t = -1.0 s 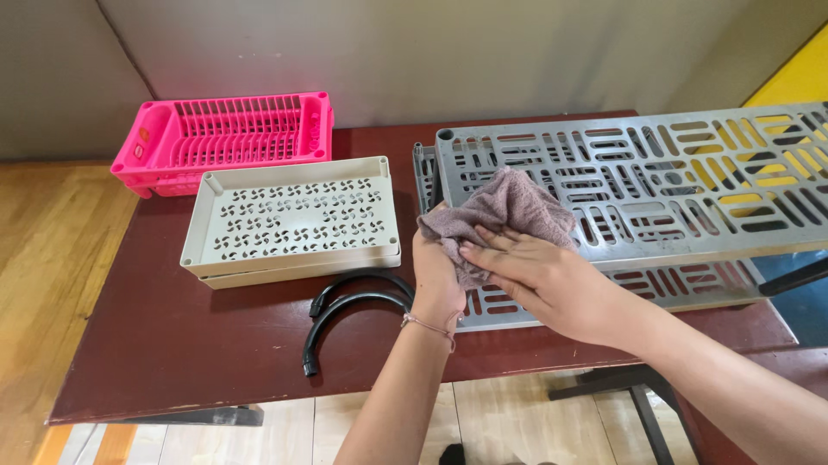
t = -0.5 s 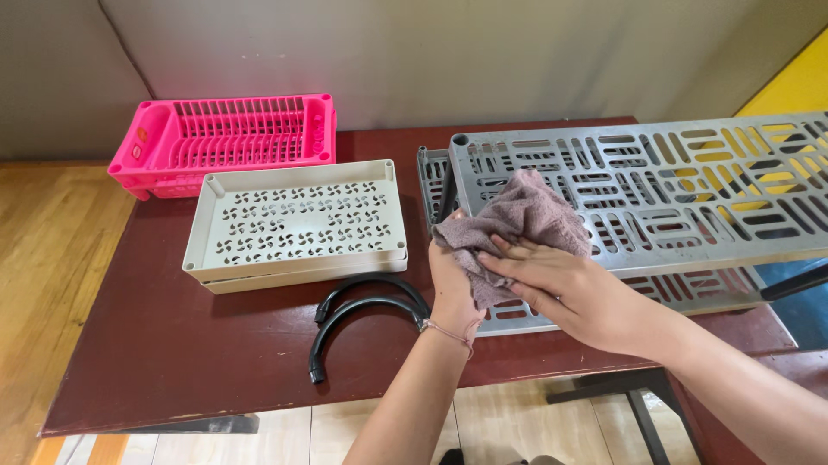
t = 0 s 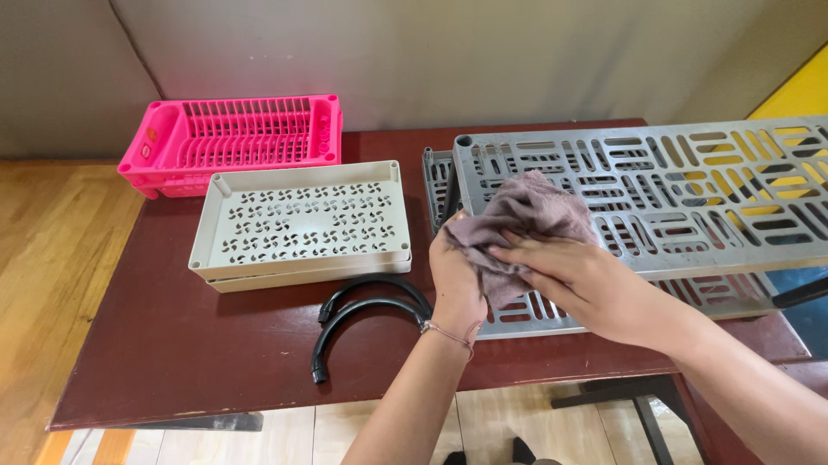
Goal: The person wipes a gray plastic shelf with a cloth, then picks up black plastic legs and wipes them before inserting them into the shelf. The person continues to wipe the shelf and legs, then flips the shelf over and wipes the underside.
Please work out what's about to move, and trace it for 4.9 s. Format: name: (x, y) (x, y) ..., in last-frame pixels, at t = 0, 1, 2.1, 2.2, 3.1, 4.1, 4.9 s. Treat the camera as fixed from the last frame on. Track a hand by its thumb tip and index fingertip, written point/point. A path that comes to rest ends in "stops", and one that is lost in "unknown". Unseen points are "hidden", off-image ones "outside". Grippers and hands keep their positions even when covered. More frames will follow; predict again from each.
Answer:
mauve cleaning cloth: (524, 227) (568, 170) (602, 175) (590, 200) (568, 185) (542, 209) (518, 133)
gray slotted plastic shelf with black legs: (696, 195) (718, 198) (714, 195) (714, 195) (714, 195) (707, 196) (699, 197)
left hand: (465, 224)/(482, 215) (496, 200)/(449, 155) (570, 195)/(581, 185) (574, 187)/(582, 167) (536, 214)/(499, 146) (473, 182)/(473, 159) (466, 203)/(474, 193)
right hand: (530, 279)/(498, 250) (617, 136)/(583, 139) (657, 93)/(638, 88) (630, 101)/(612, 96) (638, 92)/(632, 89) (573, 173)/(546, 163) (488, 153)/(489, 112)

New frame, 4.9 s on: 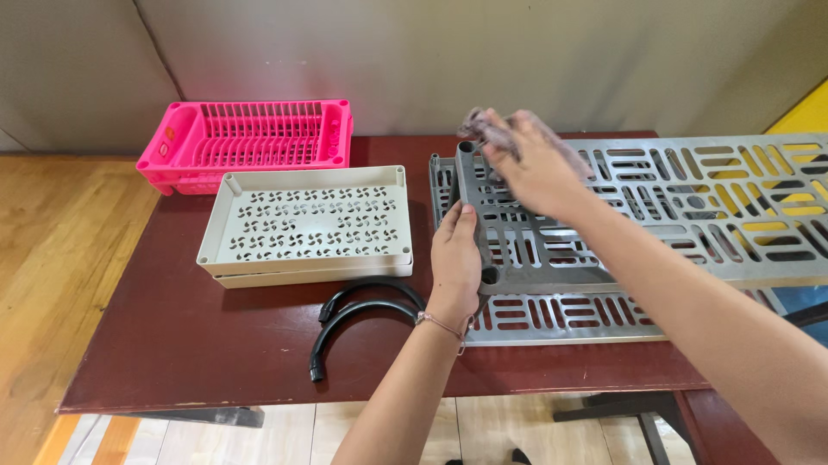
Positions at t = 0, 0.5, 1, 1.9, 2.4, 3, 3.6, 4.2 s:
mauve cleaning cloth: (520, 139) (632, 136) (666, 141) (802, 173) (722, 207) (692, 222) (691, 221) (706, 219)
gray slotted plastic shelf with black legs: (696, 207) (690, 205) (709, 208) (720, 216) (733, 219) (727, 219) (729, 219) (726, 213)
left hand: (467, 206)/(476, 197) (467, 210)/(477, 199) (465, 208)/(477, 203) (669, 288)/(589, 205) (672, 292)/(591, 212) (670, 292)/(593, 212) (665, 289)/(589, 211) (665, 285)/(599, 220)
right hand: (490, 158)/(492, 118) (587, 139)/(597, 105) (660, 162)/(657, 128) (801, 199)/(792, 158) (737, 244)/(712, 204) (709, 263)/(683, 220) (709, 264)/(682, 222) (728, 266)/(717, 250)

